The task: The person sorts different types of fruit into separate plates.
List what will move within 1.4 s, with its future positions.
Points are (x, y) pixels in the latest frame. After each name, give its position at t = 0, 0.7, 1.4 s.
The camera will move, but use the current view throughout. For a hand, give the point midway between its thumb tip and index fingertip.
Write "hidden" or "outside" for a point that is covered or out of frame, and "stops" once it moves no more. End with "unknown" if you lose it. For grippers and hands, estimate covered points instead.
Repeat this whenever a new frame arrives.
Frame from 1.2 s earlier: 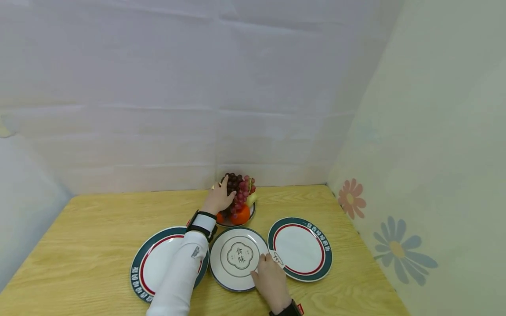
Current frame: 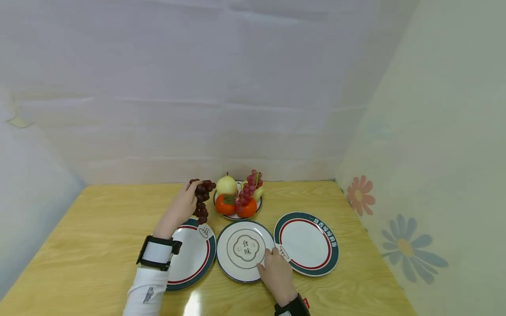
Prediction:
dark purple grape bunch: hidden (173, 237) (162, 239)

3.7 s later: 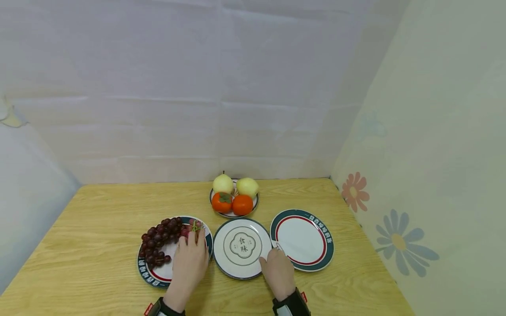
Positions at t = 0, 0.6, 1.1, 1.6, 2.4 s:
red grape bunch: (189, 234) (186, 244) stops
orange persimmon: (243, 205) (243, 205) (238, 204) (234, 221) (238, 233)
left hand: (208, 241) (224, 265) stops
right hand: (271, 261) (244, 203) (243, 205) (236, 221) (225, 205)

